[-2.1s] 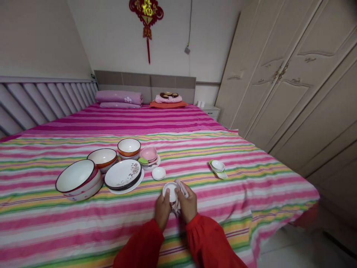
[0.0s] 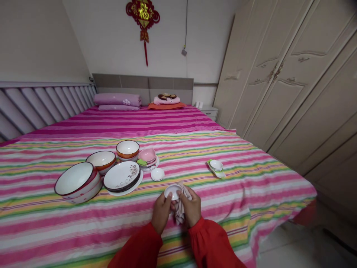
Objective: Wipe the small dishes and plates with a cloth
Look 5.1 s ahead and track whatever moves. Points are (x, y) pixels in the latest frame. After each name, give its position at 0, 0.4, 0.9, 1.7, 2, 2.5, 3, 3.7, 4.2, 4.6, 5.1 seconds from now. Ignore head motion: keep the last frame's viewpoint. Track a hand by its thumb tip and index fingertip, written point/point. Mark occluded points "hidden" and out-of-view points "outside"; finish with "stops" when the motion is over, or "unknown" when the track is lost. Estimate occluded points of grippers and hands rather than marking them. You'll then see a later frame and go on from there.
small white dish: (173, 192) (173, 193) (182, 187) (217, 162) stops
small white dish: (157, 173) (157, 173) (157, 173) (157, 173) (157, 173) (158, 173) (157, 176) (173, 186) (169, 188) stops
pale wiping cloth: (180, 204) (181, 206) (187, 208) (215, 184) (215, 183) (188, 196) (186, 199) (182, 202) (181, 199) (176, 189) (174, 193)
left hand: (174, 191)/(174, 197) (172, 192)/(172, 197) (179, 190)/(179, 197) (171, 193)/(171, 194) (171, 192)/(171, 194) (159, 175)/(155, 183) (154, 178)/(154, 182) (166, 183)/(174, 182) (162, 184)/(172, 180) (164, 186)/(170, 179) (163, 187)/(168, 181)
right hand: (178, 189)/(179, 184) (178, 190)/(183, 194) (186, 187)/(189, 197) (220, 165)/(219, 170) (220, 163)/(220, 171) (188, 178)/(188, 188) (184, 180)/(184, 190) (177, 184)/(179, 188) (178, 179)/(181, 183) (174, 184)/(175, 181) (177, 194)/(169, 195)

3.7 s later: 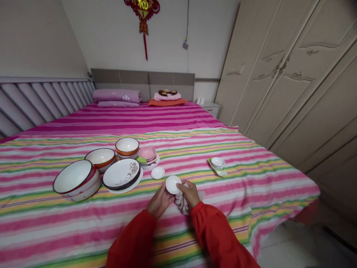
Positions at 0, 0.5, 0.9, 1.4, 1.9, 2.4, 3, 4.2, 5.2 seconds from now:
pale wiping cloth: (182, 201) (182, 198) (176, 188) (174, 191) (173, 181) (167, 185) (169, 180) (170, 186) (181, 198)
left hand: (166, 182)/(174, 181) (163, 183)/(172, 179) (165, 184)/(171, 178) (163, 185)/(169, 179) (162, 185)/(167, 177) (162, 185)/(169, 178) (163, 186)/(167, 177) (164, 185)/(169, 178) (165, 186)/(170, 181)
right hand: (177, 183)/(179, 186) (179, 178)/(181, 182) (174, 183)/(175, 180) (178, 193)/(170, 194) (173, 193)/(164, 187) (171, 197)/(161, 184) (172, 188)/(164, 177) (170, 192)/(165, 189) (175, 187)/(173, 186)

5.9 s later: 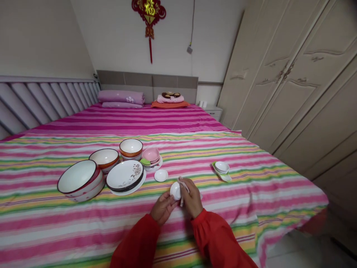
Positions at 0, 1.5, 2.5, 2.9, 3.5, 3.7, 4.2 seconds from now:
pale wiping cloth: (184, 188) (178, 186) (179, 193) (175, 186) (172, 194) (178, 194) (182, 200)
left hand: (174, 195)/(174, 191) (170, 191)/(172, 183) (170, 191)/(172, 184) (172, 193)/(174, 190) (167, 190)/(169, 181) (166, 190)/(167, 181) (167, 189)/(170, 179)
right hand: (182, 184)/(178, 180) (170, 198)/(164, 189) (180, 198)/(173, 189) (176, 190)/(169, 183) (175, 207)/(168, 195) (179, 206)/(175, 194) (177, 190)/(178, 189)

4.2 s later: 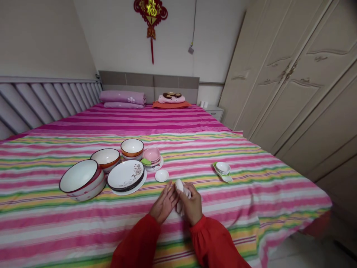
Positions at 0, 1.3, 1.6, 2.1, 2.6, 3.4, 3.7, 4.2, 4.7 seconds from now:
small white dish: (179, 186) (171, 192) (170, 195) (175, 196) (173, 193) (176, 195) (175, 198) (174, 197) (173, 191)
pale wiping cloth: (182, 200) (174, 195) (170, 190) (178, 191) (179, 201) (182, 194) (178, 191) (176, 191) (188, 192)
left hand: (168, 189)/(171, 180) (165, 187)/(174, 183) (167, 189)/(171, 182) (171, 194)/(176, 188) (170, 191)/(175, 185) (172, 194)/(178, 189) (170, 192)/(177, 190) (168, 192)/(176, 188) (165, 189)/(172, 182)
right hand: (178, 190)/(178, 189) (175, 199)/(166, 189) (173, 191)/(166, 181) (178, 188)/(171, 185) (182, 191)/(180, 183) (182, 188)/(178, 182) (179, 192)/(172, 185) (180, 192)/(170, 185) (188, 189)/(185, 179)

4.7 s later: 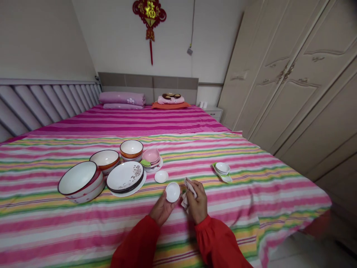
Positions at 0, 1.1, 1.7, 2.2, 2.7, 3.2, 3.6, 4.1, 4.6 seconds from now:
pale wiping cloth: (188, 193) (171, 201) (187, 202) (175, 186) (177, 190) (172, 190) (179, 199) (172, 195) (183, 188)
left hand: (165, 190)/(172, 183) (164, 189)/(176, 185) (168, 190)/(173, 181) (170, 193)/(172, 187) (169, 192)/(171, 184) (170, 193)/(171, 187) (167, 191)/(169, 183) (167, 191)/(171, 184) (167, 189)/(169, 192)
right hand: (188, 190)/(185, 180) (172, 206)/(165, 196) (181, 187)/(180, 185) (174, 192)/(168, 185) (179, 200)/(171, 191) (173, 197)/(166, 188) (181, 204)/(176, 192) (171, 202)/(166, 199) (184, 186)/(179, 178)

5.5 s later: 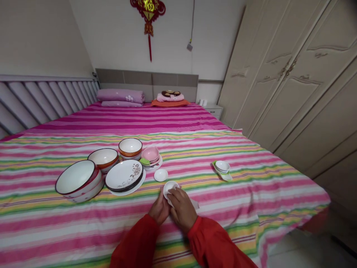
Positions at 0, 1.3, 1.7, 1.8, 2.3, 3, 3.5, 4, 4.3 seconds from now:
small white dish: (170, 190) hidden (222, 163) stops
small white dish: (161, 175) (161, 175) (161, 175) (161, 175) (161, 175) (169, 186) (173, 185) (173, 189) (172, 190)
pale wiping cloth: (172, 192) hidden (210, 178) (193, 183) (168, 186) (182, 206) (179, 196) (178, 196) (177, 187)
left hand: (164, 186)/(175, 182) (168, 187)/(176, 184) (166, 186)/(173, 190) (165, 186)/(171, 192) (162, 184)/(166, 193) (163, 186)/(170, 179) stops

